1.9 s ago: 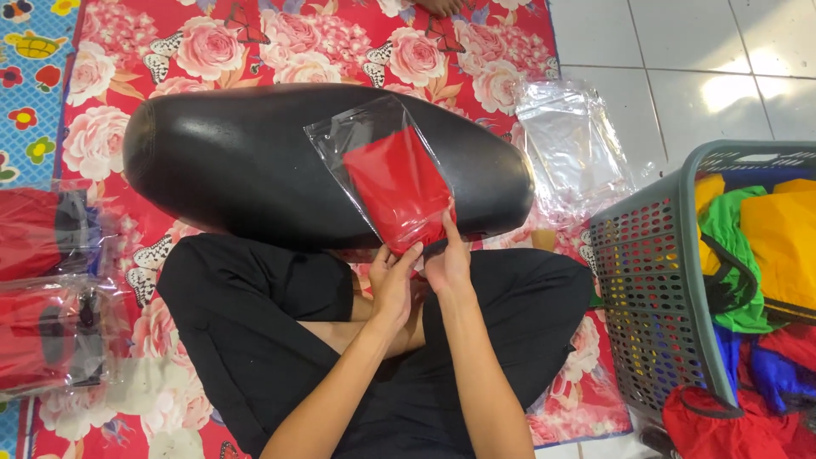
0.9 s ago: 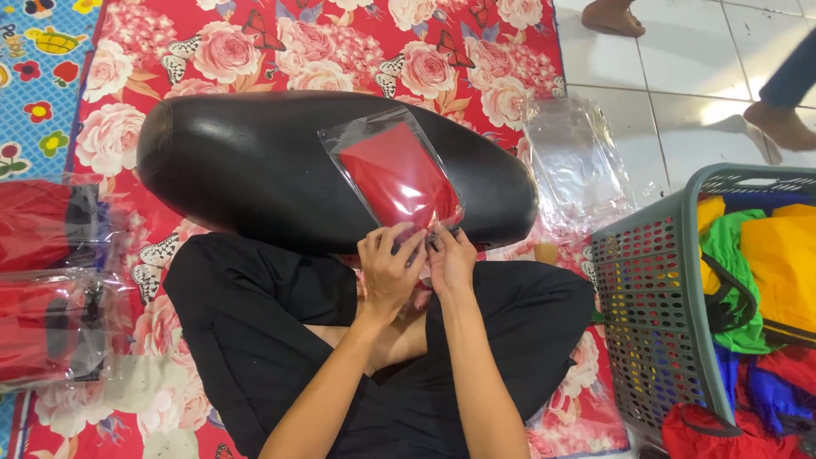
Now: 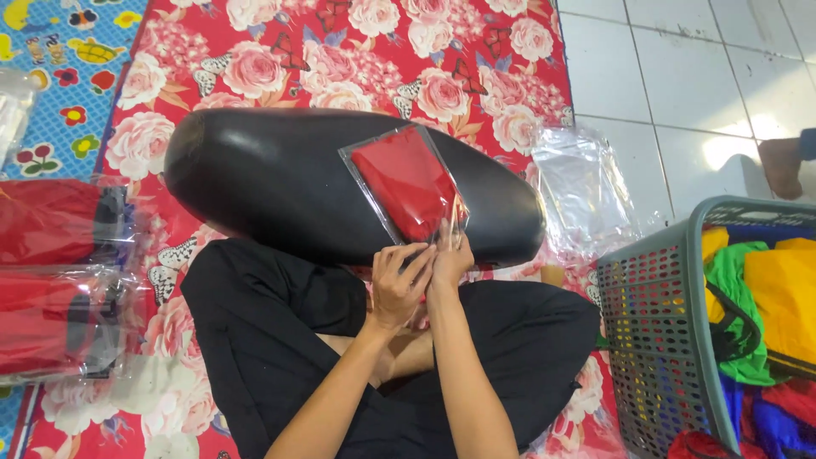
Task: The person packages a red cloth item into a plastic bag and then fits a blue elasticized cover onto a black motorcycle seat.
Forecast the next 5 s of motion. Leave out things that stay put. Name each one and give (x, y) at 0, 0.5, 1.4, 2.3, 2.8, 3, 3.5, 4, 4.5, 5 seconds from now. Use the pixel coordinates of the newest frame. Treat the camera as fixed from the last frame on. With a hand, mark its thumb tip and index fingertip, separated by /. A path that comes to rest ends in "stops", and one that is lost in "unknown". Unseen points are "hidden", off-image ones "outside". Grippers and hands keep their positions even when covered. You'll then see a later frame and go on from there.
left hand: (429, 256)/(435, 249) (430, 259)/(434, 250) (431, 261)/(427, 237) (371, 235)/(360, 236) (345, 237)/(348, 226) (416, 221)/(424, 205) (430, 252)/(447, 235) (416, 261)/(423, 241) (428, 252)/(417, 237) (418, 258)/(427, 239)
right hand: (440, 220)/(449, 226) (441, 216)/(443, 226) (467, 226)/(470, 223) (450, 247)/(448, 244) (428, 262)/(426, 258) (420, 264)/(422, 262) (445, 244)/(445, 244) (396, 202)/(396, 189) (358, 223)/(350, 183) (358, 193)/(358, 152)

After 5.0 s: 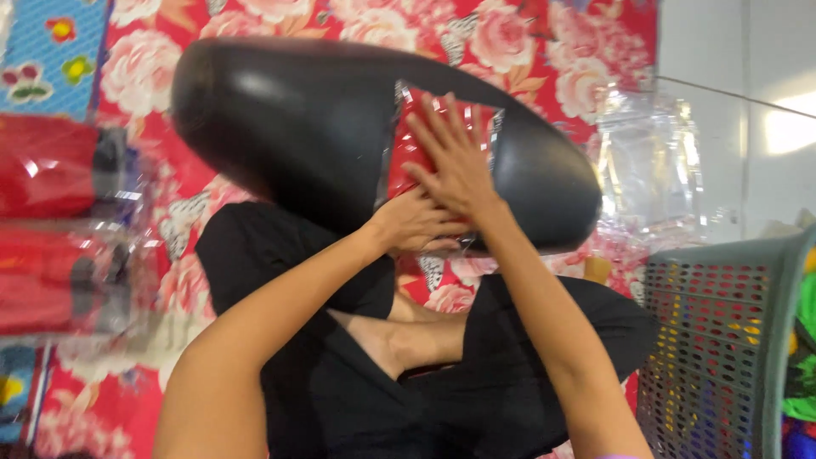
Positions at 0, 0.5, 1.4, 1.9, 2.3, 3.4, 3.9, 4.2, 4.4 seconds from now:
red cloth in clear plastic bag: (440, 161) (441, 165) (447, 174) stops
left hand: (460, 248)/(473, 226) (463, 248)/(471, 229) (475, 251)/(487, 227) (403, 254)/(408, 202) (422, 234)/(411, 203) (398, 227)/(376, 217) (394, 227)/(380, 217) (387, 228)/(367, 217) (384, 229)/(367, 226)
right hand: (401, 167)/(406, 115) (395, 166)/(399, 114) (475, 216)/(495, 194) (441, 266)/(468, 209) (447, 247)/(460, 218) (464, 248)/(477, 236) (476, 242)/(487, 241) (469, 249)/(498, 235) (466, 259)/(480, 243)

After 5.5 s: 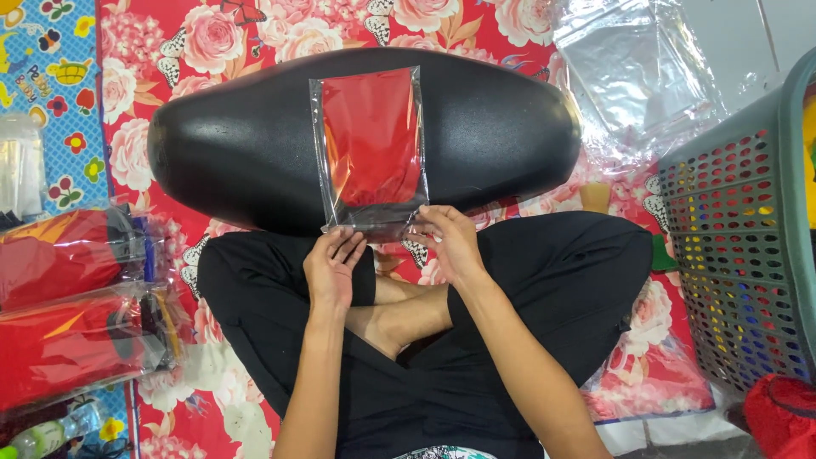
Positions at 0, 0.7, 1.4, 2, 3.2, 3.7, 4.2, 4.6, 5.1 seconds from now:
red cloth in clear plastic bag: (370, 149) (364, 145) (350, 153) (359, 155) (288, 168) (233, 192) (96, 221) outside (31, 255)
left hand: (339, 231)/(341, 231) (361, 195)/(352, 198) (359, 197)/(347, 195) (364, 194)/(358, 197) (269, 182)/(258, 190) (209, 201)/(210, 192) (60, 229)/(49, 207) outside outside
right hand: (420, 207)/(423, 208) (402, 201)/(411, 200) (407, 202)/(417, 205) (403, 205)/(415, 210) (447, 180)/(437, 194) (448, 184)/(440, 195) (447, 186)/(440, 197) (436, 190)/(433, 203) (444, 186)/(443, 197)

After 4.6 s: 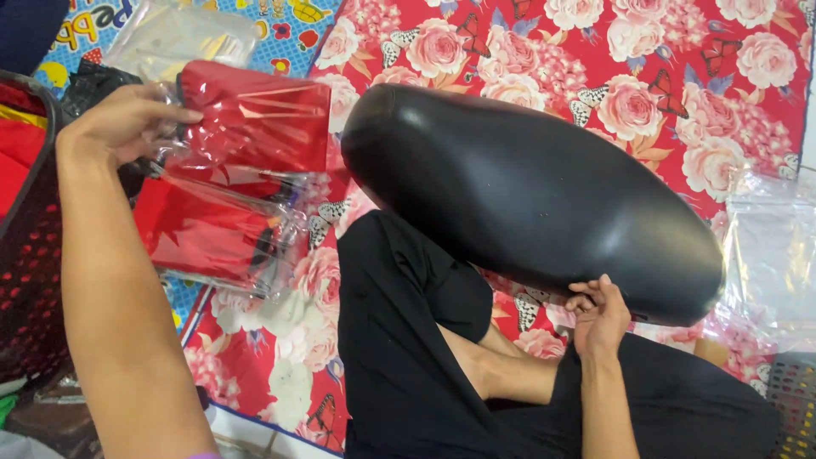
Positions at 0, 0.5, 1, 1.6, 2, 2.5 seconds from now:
red cloth in clear plastic bag: (242, 121) (233, 145) (228, 153) (225, 140) (225, 140) hidden
left hand: (200, 120)/(179, 103) (184, 124)/(189, 124) (157, 137)/(153, 143) (335, 169)/(338, 139) (443, 245)/(449, 220) (358, 192)/(363, 155)
right hand: (600, 278)/(590, 286) (598, 276)/(591, 284) (594, 274)/(585, 281) (601, 276)/(592, 280) (651, 372)/(656, 369) outside

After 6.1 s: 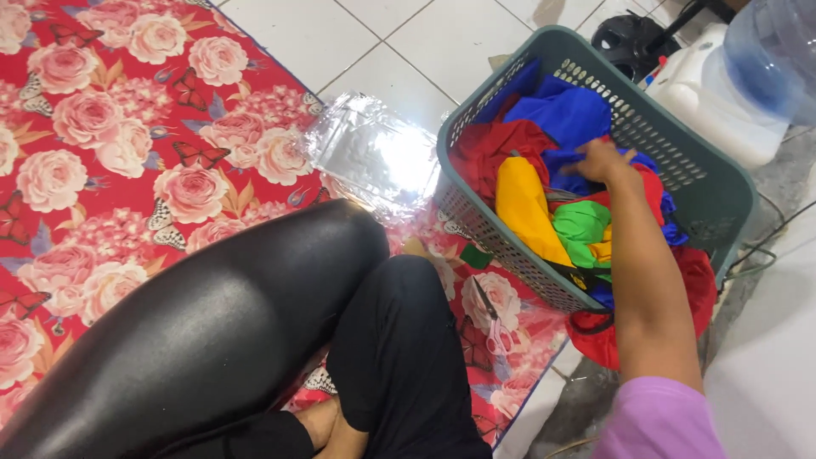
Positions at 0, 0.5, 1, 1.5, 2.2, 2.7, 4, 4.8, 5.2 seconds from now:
blue elasticized seat cover: (570, 125) (619, 78) (590, 41) (137, 423) (121, 423) (71, 456) (148, 333) (117, 381) (138, 368)
right hand: (568, 168)/(574, 144) outside/(702, 28) outside (60, 369)/(57, 295) (310, 292)/(304, 277) (281, 262)/(296, 254) (218, 317)/(206, 318) (193, 364)/(214, 358) (215, 360)/(214, 356)

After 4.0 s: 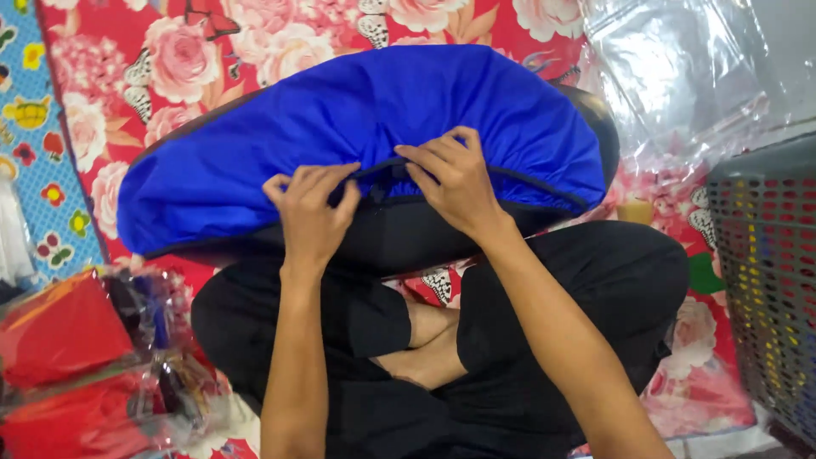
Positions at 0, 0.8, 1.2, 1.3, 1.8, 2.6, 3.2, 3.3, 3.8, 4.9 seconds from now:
blue elasticized seat cover: (363, 143) (342, 175) (355, 172) (355, 170) (334, 168) (343, 170) (355, 179) (352, 173) (322, 180) (317, 186)
left hand: (348, 183)/(356, 167) (386, 229)/(368, 189) (375, 207)/(379, 204) (364, 201)/(372, 204) (349, 192)/(362, 199) (372, 225)/(368, 211) (351, 202)/(353, 219) (359, 202)/(359, 221) (375, 206)/(369, 214) (337, 204)/(344, 218)
right hand: (408, 161)/(398, 155) (370, 204)/(391, 209) (393, 214)/(395, 210) (401, 211)/(398, 207) (392, 207)/(387, 216) (393, 193)/(396, 195) (403, 203)/(410, 210) (411, 201)/(414, 209) (429, 200)/(433, 209) (430, 186)/(429, 198)

